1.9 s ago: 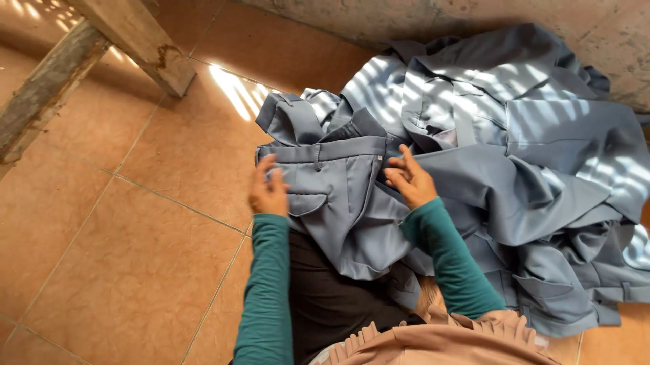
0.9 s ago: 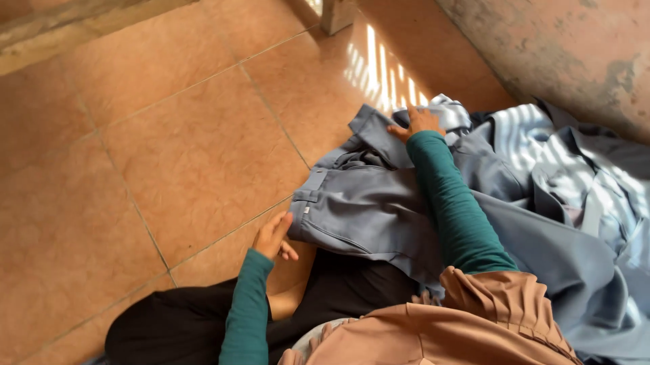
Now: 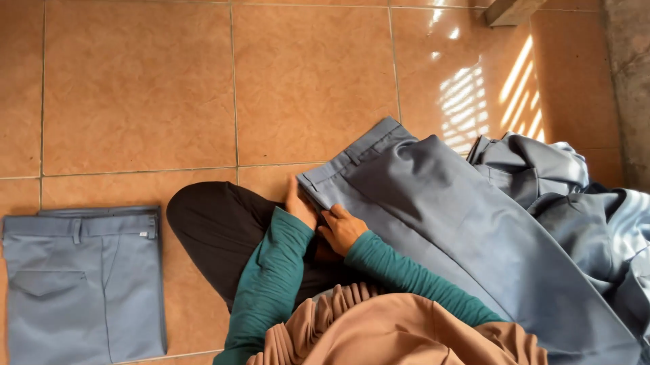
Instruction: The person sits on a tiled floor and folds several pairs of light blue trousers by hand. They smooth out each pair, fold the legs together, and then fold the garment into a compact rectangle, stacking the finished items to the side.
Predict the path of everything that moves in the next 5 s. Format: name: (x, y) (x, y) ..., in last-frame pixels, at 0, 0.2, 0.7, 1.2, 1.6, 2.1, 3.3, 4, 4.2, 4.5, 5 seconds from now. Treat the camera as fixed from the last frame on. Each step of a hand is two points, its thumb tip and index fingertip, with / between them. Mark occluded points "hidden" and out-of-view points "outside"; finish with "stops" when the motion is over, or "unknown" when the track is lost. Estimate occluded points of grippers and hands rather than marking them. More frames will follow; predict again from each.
light blue trousers: (447, 223) (448, 221) (357, 135) (288, 122) (288, 125) (237, 124) (249, 126) (238, 126) (241, 126) (284, 132) (231, 135)
left hand: (290, 166)/(311, 173) (332, 172)/(314, 178) (218, 103)/(201, 103) (136, 154)/(97, 153) (260, 157)/(263, 140) (158, 179)/(150, 148) (280, 163)/(276, 144) (280, 163)/(275, 143) (284, 162)/(279, 144) (348, 169)/(348, 149) (285, 147)/(288, 144)
right hand: (321, 227)/(324, 212) (332, 236)/(330, 213) (343, 190)/(343, 186) (289, 168)/(288, 167) (306, 179)/(290, 157) (315, 192)/(315, 168) (414, 126)/(423, 126) (392, 158)/(405, 153) (404, 144)/(413, 136) (460, 131)/(471, 117) (331, 117)/(342, 91)

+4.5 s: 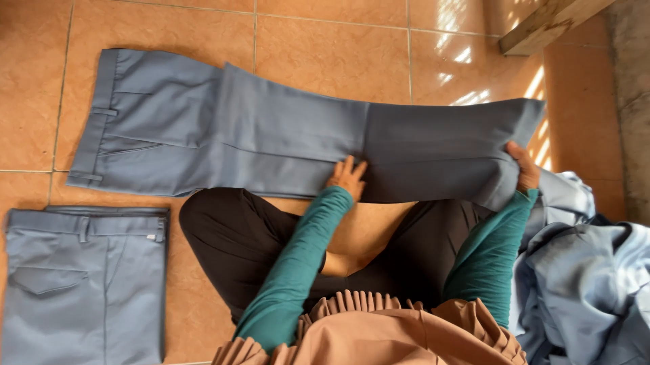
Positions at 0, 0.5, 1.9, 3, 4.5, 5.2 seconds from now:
light blue trousers: (305, 142) (256, 143) (326, 157) (359, 157) (294, 181) (100, 297)
left hand: (365, 183)/(365, 164) (302, 157)/(304, 154) (386, 242)/(376, 236) (322, 175)/(306, 166) (232, 204)/(221, 188) (107, 358)/outside
right hand: (480, 154)/(490, 140) (360, 132)/(371, 107) (333, 153)/(353, 124) (330, 219)/(335, 177) (370, 131)/(365, 128) (166, 229)/(160, 206)

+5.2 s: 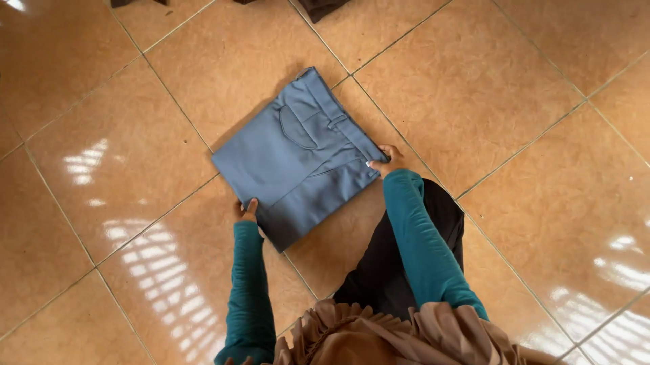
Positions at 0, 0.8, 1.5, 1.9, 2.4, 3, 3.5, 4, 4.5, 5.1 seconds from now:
left hand: (256, 194)/(243, 193) (349, 176)/(333, 154) (464, 179)/(457, 149) (519, 218)/(518, 188) (632, 344)/(647, 316) outside outside outside outside outside
right hand: (370, 164)/(381, 146) (366, 173)/(375, 148) (465, 175)/(485, 159) (509, 215)/(530, 206) (626, 339)/outside outside outside outside outside outside

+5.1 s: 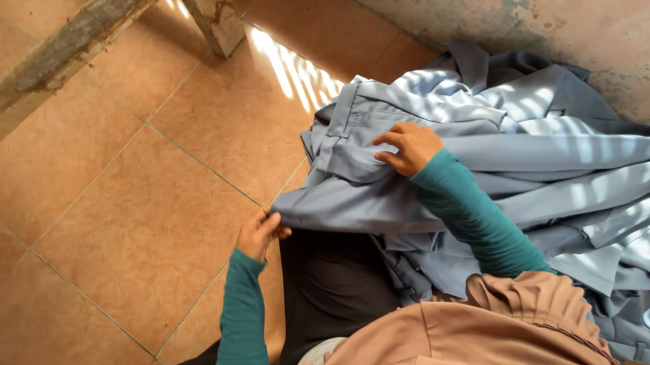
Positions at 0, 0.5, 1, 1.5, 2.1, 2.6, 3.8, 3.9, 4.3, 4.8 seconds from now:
light blue trousers: (437, 172) (425, 193) (414, 204) (392, 214) (346, 212) (240, 236) (134, 296) (134, 294) (54, 331) (108, 316)
left hand: (278, 214)/(281, 212) (283, 272)/(285, 272) (274, 268)/(275, 271) (249, 256)/(245, 250) (218, 211)/(179, 202) (103, 249)/(61, 251) (130, 326)/(132, 311) (108, 340)/(110, 323) outside outside
right hand: (373, 155)/(374, 144) (354, 173)/(371, 143) (341, 189)/(347, 186) (296, 278)/(296, 271) (310, 253)/(307, 250) (290, 287)/(301, 263) (180, 304)/(182, 301) (202, 285)/(204, 283) (211, 197)/(203, 192) (271, 248)/(249, 244)

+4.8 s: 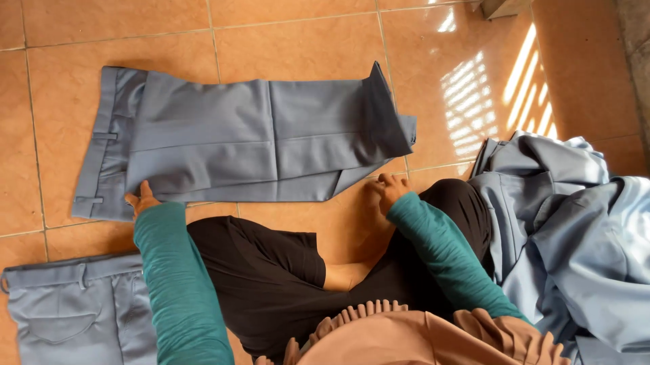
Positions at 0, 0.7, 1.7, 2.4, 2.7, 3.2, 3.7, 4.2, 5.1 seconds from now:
light blue trousers: (244, 140) (249, 144) (248, 143) (257, 149) (260, 148) (289, 146) (366, 152) (303, 154) (333, 146)
left hand: (169, 216)/(148, 185) (355, 176)/(345, 175) (301, 189)/(303, 172) (267, 201)/(263, 196) (273, 207)/(269, 194) (297, 185)/(291, 167) (418, 183)/(417, 163) (283, 147)/(292, 149) (324, 175)/(318, 153)
right hand: (384, 201)/(371, 183) (394, 133)/(410, 128) (400, 144)/(407, 147) (405, 162)/(413, 160) (398, 157)/(424, 153) (430, 132)/(429, 131) (548, 117)/(540, 115) (341, 159)/(338, 144) (458, 141)/(459, 121)

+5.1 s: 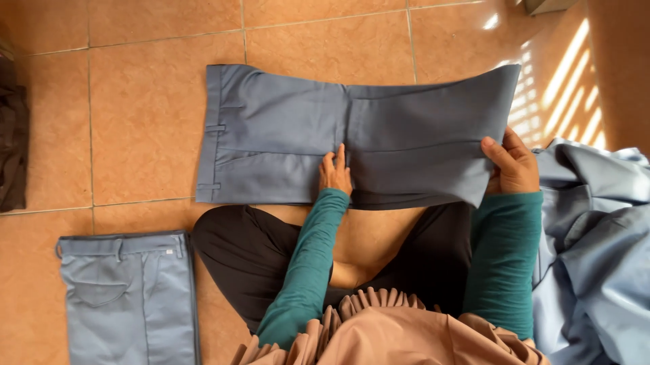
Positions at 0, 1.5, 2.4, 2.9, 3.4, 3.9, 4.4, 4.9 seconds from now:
light blue trousers: (355, 140) (351, 144) (344, 171) (311, 144) (347, 141) (350, 146) (342, 145) (167, 199)
left hand: (347, 169)/(342, 147) (301, 174)/(291, 159) (306, 197)/(300, 191) (367, 127)/(322, 98) (337, 178)/(323, 161) (298, 152)/(274, 148) (292, 148)/(275, 149) (104, 211)/(87, 213)
right hand: (485, 140)/(490, 119) (387, 168)/(390, 139) (382, 226)/(374, 184) (382, 188)/(382, 174) (394, 187)/(399, 172) (391, 174)/(401, 168) (374, 159)/(385, 146) (192, 204)/(202, 177)

